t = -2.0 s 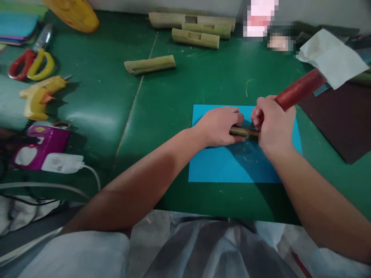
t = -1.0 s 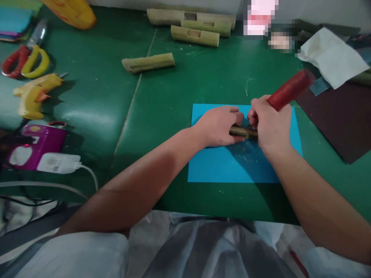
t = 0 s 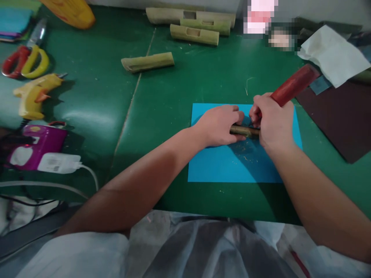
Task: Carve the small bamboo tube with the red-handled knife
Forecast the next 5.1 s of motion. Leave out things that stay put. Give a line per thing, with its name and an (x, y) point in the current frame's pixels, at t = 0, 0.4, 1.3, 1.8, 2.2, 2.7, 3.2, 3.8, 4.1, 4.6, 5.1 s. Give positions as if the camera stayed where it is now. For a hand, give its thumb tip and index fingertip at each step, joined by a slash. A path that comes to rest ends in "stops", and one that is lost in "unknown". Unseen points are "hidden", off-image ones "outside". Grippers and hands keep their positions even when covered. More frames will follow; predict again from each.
red-handled carving knife: (285, 93) (282, 93) (281, 93) (277, 93) (288, 94) (283, 93) (288, 92) (283, 93) (279, 89) (286, 92) (280, 89)

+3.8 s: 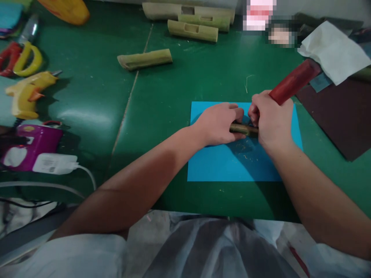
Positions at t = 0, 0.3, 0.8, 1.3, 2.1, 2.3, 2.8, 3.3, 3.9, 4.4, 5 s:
red-handled carving knife: (284, 90) (281, 86) (287, 89) (281, 86) (294, 102) (291, 101) (293, 100) (291, 101) (290, 99) (275, 98) (294, 89)
right hand: (247, 93)/(257, 110) (247, 99)/(259, 112) (252, 97)/(258, 110) (244, 93)/(259, 110) (253, 97)/(263, 115) (254, 96)/(261, 115) (255, 95)/(263, 115) (252, 97)/(262, 114) (251, 98)/(261, 115) (246, 99)/(255, 111) (256, 85)/(269, 111)

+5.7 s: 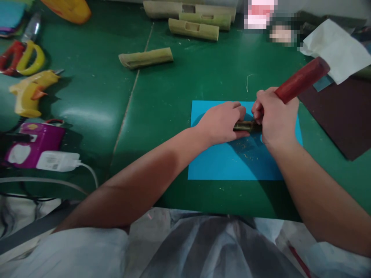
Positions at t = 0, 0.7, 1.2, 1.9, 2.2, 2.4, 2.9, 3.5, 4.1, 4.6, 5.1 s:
red-handled carving knife: (290, 89) (294, 89) (290, 89) (283, 99) (288, 94) (290, 94) (291, 93) (281, 96) (278, 91) (294, 85) (286, 88)
right hand: (251, 90)/(261, 108) (256, 88)/(264, 109) (253, 81)/(261, 109) (249, 93)/(257, 111) (250, 88)/(261, 110) (252, 86)/(261, 109) (254, 81)/(262, 108) (247, 92)/(255, 111) (245, 93)/(255, 107) (251, 84)/(263, 107) (245, 85)/(257, 106)

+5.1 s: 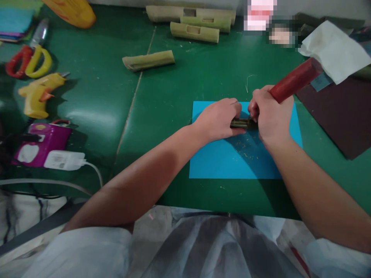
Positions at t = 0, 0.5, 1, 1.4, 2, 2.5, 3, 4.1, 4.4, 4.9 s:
red-handled carving knife: (285, 88) (289, 86) (284, 88) (281, 84) (287, 86) (281, 88) (278, 94) (279, 92) (280, 91) (292, 102)
right hand: (245, 86)/(256, 106) (252, 86)/(262, 108) (245, 84)/(258, 105) (242, 88)/(258, 105) (250, 79)/(260, 105) (245, 85)/(257, 107) (246, 93)/(253, 107) (244, 87)/(256, 107) (246, 83)/(257, 106) (249, 99)/(253, 114)

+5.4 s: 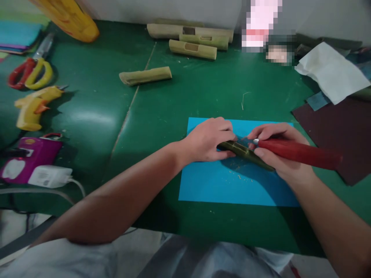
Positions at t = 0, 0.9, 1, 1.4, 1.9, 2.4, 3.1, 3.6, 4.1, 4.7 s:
red-handled carving knife: (284, 149) (274, 153) (274, 154) (276, 160) (298, 164) (280, 155) (277, 156) (286, 163) (294, 163) (282, 154)
right hand: (251, 150)/(257, 140) (244, 154)/(245, 150) (244, 152)/(244, 151) (247, 153)/(247, 154) (257, 153)/(259, 158) (248, 151)/(248, 148) (244, 153)/(244, 149) (251, 154)/(253, 156) (259, 153)/(261, 154) (248, 151)/(249, 147)

